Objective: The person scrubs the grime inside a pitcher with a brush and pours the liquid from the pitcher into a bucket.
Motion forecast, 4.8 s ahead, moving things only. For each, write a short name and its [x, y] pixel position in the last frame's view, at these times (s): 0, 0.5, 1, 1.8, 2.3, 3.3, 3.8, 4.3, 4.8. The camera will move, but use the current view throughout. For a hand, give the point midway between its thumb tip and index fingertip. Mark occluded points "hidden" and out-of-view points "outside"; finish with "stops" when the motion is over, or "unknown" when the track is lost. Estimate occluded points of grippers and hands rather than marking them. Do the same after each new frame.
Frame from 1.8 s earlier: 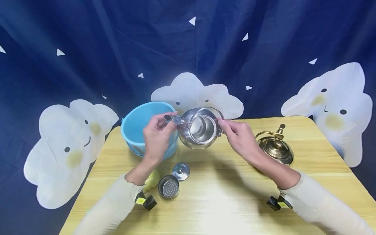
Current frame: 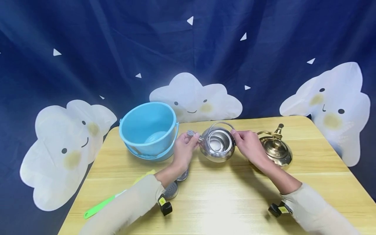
left hand: [197, 135] [194, 134] [193, 134] [193, 135] [192, 136] [193, 136] [193, 138] [191, 142] [198, 146]
right hand: [236, 137] [230, 137] [228, 135] [226, 131] [224, 131] [223, 131] [224, 134] [228, 139] [238, 139]

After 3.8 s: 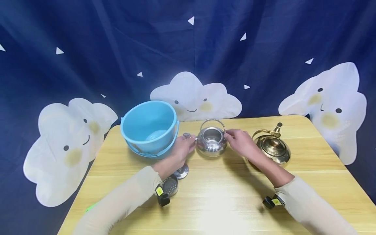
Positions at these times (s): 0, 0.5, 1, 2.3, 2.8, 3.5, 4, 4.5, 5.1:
gold teapot: [273, 151] [273, 151] [273, 151] [273, 151] [273, 151] [273, 151] [273, 151] [269, 154] [260, 160]
gold teapot lid: [273, 146] [273, 146] [273, 146] [273, 146] [273, 146] [273, 146] [272, 146] [271, 147] [262, 153]
left hand: [193, 136] [191, 140] [198, 144] [230, 146] [238, 146] [249, 145] [254, 143] [253, 144] [244, 146]
right hand: [224, 132] [228, 137] [238, 137] [260, 133] [269, 131] [273, 139] [274, 142] [272, 144] [262, 151]

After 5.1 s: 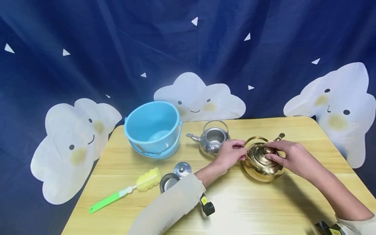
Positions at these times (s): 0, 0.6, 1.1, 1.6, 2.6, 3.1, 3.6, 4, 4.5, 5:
gold teapot: [263, 163] [254, 169] [245, 173] [235, 176] [224, 176] stops
gold teapot lid: [266, 155] [257, 162] [248, 166] [238, 170] [225, 169] [223, 169] [223, 166] [226, 162] [234, 153] [248, 145]
left hand: [247, 148] [238, 151] [231, 154] [222, 156] [211, 155] [208, 154] stops
right hand: [266, 152] [256, 159] [245, 163] [235, 166] [224, 166] [221, 165] [223, 162] [225, 157] [234, 148] [252, 141]

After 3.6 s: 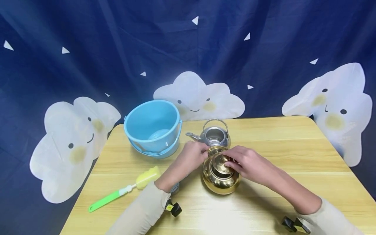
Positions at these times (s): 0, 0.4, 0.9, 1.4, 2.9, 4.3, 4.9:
gold teapot lid: [223, 164] [226, 160] [234, 152] [248, 144] [261, 148] [259, 153] [259, 153]
right hand: [223, 160] [225, 155] [234, 147] [252, 140] [263, 144] [260, 148] [261, 149]

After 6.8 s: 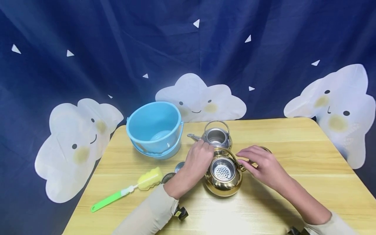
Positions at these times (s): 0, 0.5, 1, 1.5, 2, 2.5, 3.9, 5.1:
perforated metal tea strainer: [223, 171] [223, 171] [223, 171] [223, 171] [221, 170] [222, 170] [225, 165] [240, 155]
right hand: [237, 159] [225, 163] [220, 160] [222, 157] [220, 158] [220, 158] [223, 153] [240, 144]

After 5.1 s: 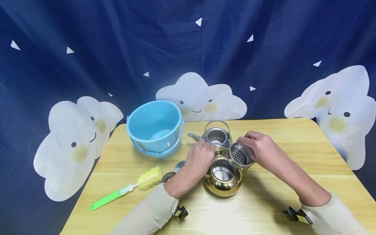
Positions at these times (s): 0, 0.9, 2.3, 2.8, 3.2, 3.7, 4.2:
perforated metal tea strainer: [241, 155] [250, 149] [249, 147] [248, 149] [248, 150] [248, 151] [246, 153]
right hand: [242, 144] [252, 139] [251, 139] [250, 141] [250, 143] stops

